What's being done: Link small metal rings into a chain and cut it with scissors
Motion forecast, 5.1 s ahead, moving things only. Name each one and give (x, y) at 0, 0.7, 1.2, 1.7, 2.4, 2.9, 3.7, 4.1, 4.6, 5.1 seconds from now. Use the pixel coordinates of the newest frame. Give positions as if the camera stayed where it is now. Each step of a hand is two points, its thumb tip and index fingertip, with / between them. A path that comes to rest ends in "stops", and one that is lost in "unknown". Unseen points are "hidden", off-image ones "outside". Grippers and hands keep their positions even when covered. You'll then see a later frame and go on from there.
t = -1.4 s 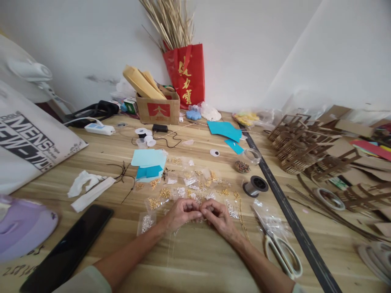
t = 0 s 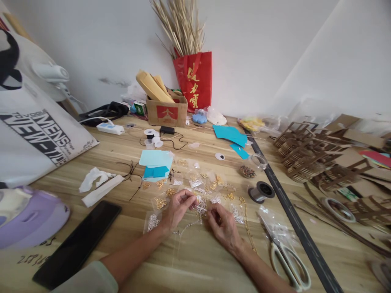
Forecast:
silver link chain: (196, 221) (197, 220) (198, 218) (201, 219) (201, 219) stops
left hand: (198, 196)/(197, 202) (197, 195)/(194, 198) (201, 199)/(201, 203) (209, 211)/(204, 216) (209, 214)/(204, 219) (209, 215)/(203, 219) (209, 215)/(205, 218) (210, 212)/(205, 216) (209, 216)/(205, 220) (208, 218)/(205, 221)

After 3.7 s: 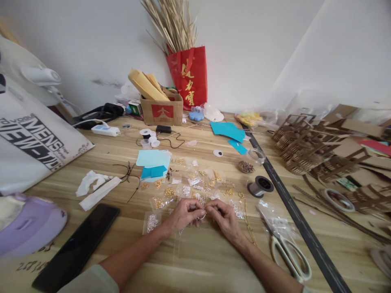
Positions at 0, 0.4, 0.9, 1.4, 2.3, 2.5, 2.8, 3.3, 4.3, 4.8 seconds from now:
left hand: (207, 212)/(204, 216) (208, 210)/(204, 213) (208, 213)/(204, 218) (207, 215)/(205, 218) (206, 207)/(201, 211) (206, 208)/(201, 211) (204, 206)/(202, 210) (202, 209)/(203, 212) (204, 204)/(203, 210) (206, 211)/(204, 215)

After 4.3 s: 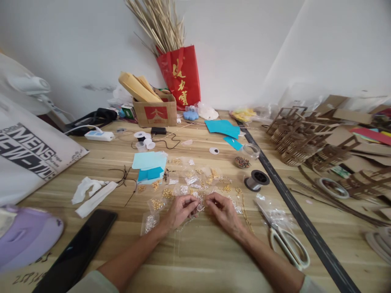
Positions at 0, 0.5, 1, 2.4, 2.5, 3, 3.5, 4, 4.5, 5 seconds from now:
left hand: (202, 202)/(201, 208) (203, 208)/(202, 213) (204, 212)/(204, 217) (203, 205)/(203, 209) (202, 205)/(202, 209) (203, 207)/(202, 209) (205, 209)/(203, 211) (204, 208)/(201, 207) (203, 212)/(204, 215) (202, 209)/(203, 210)

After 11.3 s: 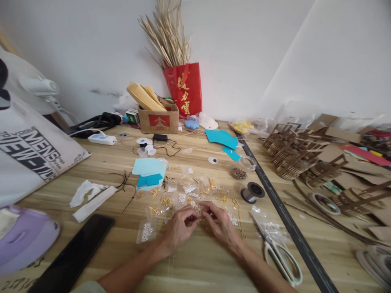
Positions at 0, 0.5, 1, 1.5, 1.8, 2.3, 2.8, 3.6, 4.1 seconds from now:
left hand: (196, 219)/(200, 223) (196, 222)/(201, 225) (194, 220)/(198, 221) (197, 219)/(199, 220) (201, 218)/(199, 223) (200, 213)/(197, 219) (201, 218)/(199, 220) (199, 212)/(198, 216) (201, 214)/(199, 217)
right hand: (203, 213)/(198, 206) (202, 215)/(199, 220) (202, 215)/(197, 213) (203, 213)/(202, 218) (204, 213)/(201, 215) (201, 215)/(199, 212) (202, 215)/(201, 218) stops

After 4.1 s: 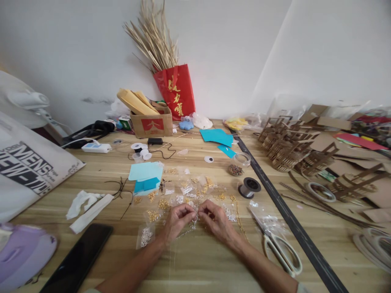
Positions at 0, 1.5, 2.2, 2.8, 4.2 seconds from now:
left hand: (198, 214)/(196, 217) (197, 214)/(194, 216) (196, 213)/(193, 215) (196, 214)/(193, 214) (192, 209)/(188, 211)
right hand: (201, 213)/(200, 217) (198, 216)/(198, 220) (198, 217)/(196, 220) (198, 217)/(195, 220) (217, 193)/(210, 202)

